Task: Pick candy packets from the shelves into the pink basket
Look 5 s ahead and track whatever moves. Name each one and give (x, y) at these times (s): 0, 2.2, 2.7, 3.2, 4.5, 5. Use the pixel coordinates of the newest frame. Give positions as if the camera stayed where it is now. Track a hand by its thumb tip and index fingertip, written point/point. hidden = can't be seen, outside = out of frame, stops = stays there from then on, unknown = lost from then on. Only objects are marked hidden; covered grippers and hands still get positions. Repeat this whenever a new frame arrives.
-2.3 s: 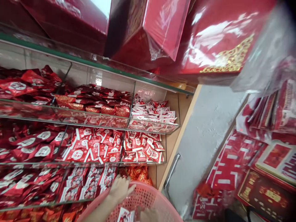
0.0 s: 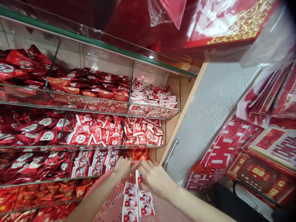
pink plastic basket: (136, 200) (138, 172) (137, 168) (138, 166) hidden (132, 178)
red and white candy packets: hidden hidden hidden (154, 86) (162, 111) (147, 161)

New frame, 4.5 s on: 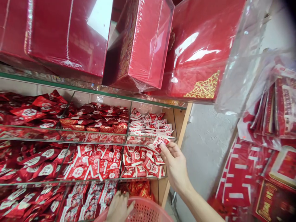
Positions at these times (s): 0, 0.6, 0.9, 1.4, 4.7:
red and white candy packets: (159, 144) (147, 200) outside outside hidden
right hand: (162, 147)/(164, 144) (151, 196)/(149, 195) outside outside (150, 211)/(148, 214)

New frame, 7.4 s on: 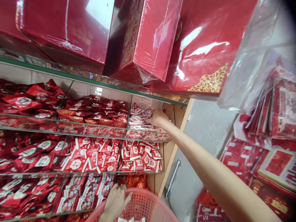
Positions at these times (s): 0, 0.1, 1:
red and white candy packets: (147, 115) (147, 115) (155, 122)
right hand: (146, 121)/(151, 117) (146, 121)/(150, 117) (154, 123)/(155, 116)

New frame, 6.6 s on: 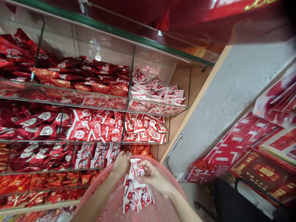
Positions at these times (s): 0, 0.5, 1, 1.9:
red and white candy packets: (136, 172) (138, 184) (137, 181) (141, 172)
right hand: (137, 181)/(139, 168) (136, 179)/(140, 178) (136, 175)/(142, 178) (139, 175)/(143, 168)

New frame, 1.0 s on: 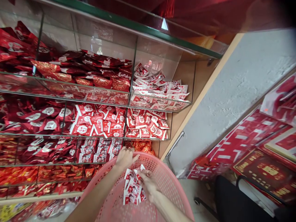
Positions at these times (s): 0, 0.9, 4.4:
red and white candy packets: (139, 176) (142, 167) hidden
right hand: (138, 170)/(143, 172) (140, 169)/(145, 163) (153, 66)/(155, 63)

